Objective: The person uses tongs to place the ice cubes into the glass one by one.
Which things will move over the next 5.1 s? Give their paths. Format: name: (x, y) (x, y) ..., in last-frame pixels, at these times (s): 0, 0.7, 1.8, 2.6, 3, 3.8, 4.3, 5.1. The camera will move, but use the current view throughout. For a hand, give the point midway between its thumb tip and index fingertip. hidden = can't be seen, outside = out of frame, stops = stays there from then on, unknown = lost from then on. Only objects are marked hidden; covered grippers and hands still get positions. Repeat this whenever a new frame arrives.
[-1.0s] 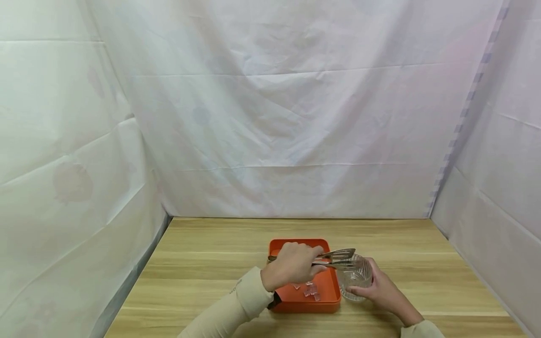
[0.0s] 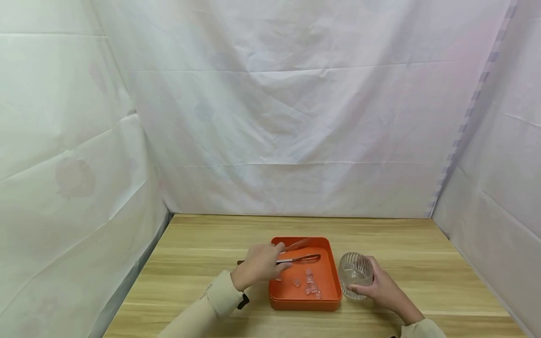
metal tongs: (285, 255) (283, 257) (288, 257) (287, 256) (285, 253) (285, 251) (287, 250) (300, 250)
clear ice cube: (309, 257) (309, 257) (310, 255) (309, 253) (309, 249) (310, 245) (314, 243) (330, 245)
left hand: (288, 261) (286, 262) (288, 264) (288, 262) (288, 260) (288, 257) (291, 255) (305, 257)

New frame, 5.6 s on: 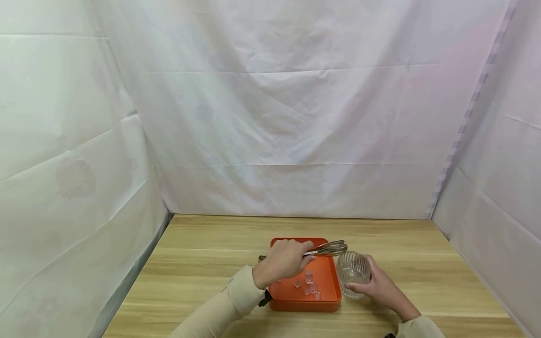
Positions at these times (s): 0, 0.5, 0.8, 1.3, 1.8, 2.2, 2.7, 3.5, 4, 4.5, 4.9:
metal tongs: (309, 253) (316, 253) (320, 254) (323, 256) (323, 259) (320, 259) (309, 254) (282, 257) (283, 264) stops
clear ice cube: (341, 249) (350, 251) (354, 252) (355, 254) (353, 259) hidden hidden hidden hidden hidden hidden
left hand: (315, 258) (323, 260) (327, 261) (329, 263) (329, 266) (327, 266) (315, 260) (288, 263) (287, 271) stops

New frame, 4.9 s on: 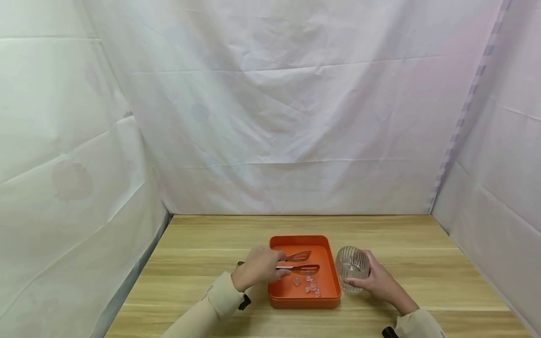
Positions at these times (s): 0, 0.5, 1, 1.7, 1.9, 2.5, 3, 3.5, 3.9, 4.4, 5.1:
metal tongs: (283, 263) (284, 265) (283, 262) (282, 257) (285, 262) (286, 263) (280, 261) (280, 256) (280, 254) (282, 252) (287, 251)
clear ice cube: (309, 271) (309, 271) (309, 271) (309, 271) (309, 271) (305, 267) (302, 262) (302, 255) (306, 251) (309, 248) (315, 247)
left hand: (288, 271) (289, 272) (287, 270) (287, 264) (288, 269) (287, 272) (281, 271) (283, 266) (286, 262) (288, 259) (292, 259)

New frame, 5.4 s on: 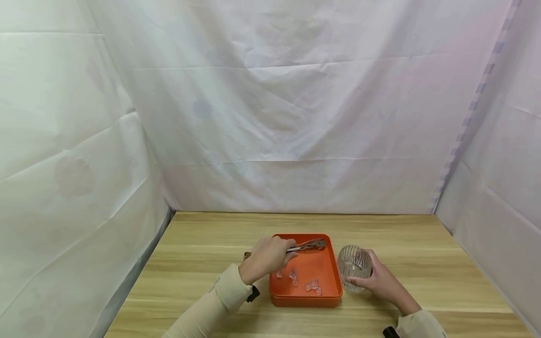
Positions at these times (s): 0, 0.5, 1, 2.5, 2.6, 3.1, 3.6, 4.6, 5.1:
metal tongs: (291, 249) (293, 248) (296, 248) (309, 249) (310, 249) (317, 251) (321, 252) stops
clear ice cube: (319, 245) (323, 245) (326, 244) (343, 246) (344, 246) (350, 250) (354, 252) (355, 255) hidden
left hand: (297, 257) (299, 257) (302, 256) (317, 257) (317, 258) (321, 260) (327, 261) stops

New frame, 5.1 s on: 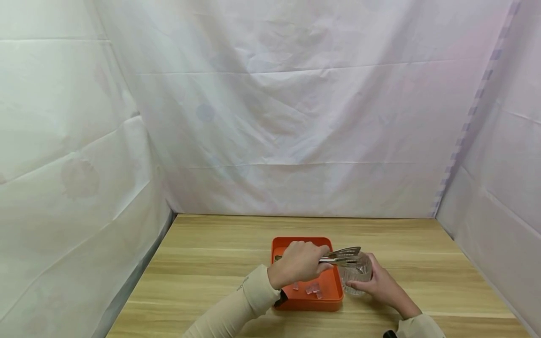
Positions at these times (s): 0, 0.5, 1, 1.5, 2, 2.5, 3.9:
metal tongs: (324, 258) (321, 257) (318, 256) (303, 252) (279, 254) (267, 263) (271, 263)
left hand: (332, 264) (327, 264) (327, 260) (310, 258) (285, 259) (274, 269) (269, 270)

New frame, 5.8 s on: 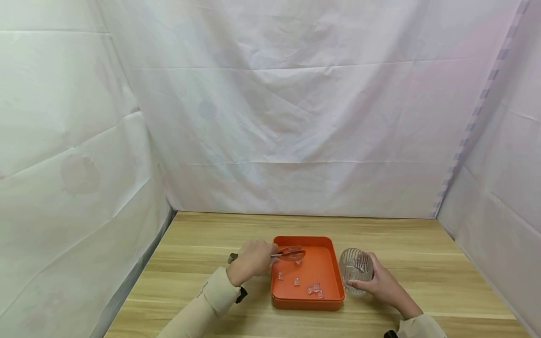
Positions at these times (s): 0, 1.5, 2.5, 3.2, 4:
metal tongs: (272, 255) (277, 247) (290, 243) (302, 240) (314, 245)
clear ice cube: (298, 256) (308, 244) (324, 241) (338, 239) (352, 245)
left hand: (276, 262) (283, 253) (293, 250) (308, 247) (319, 252)

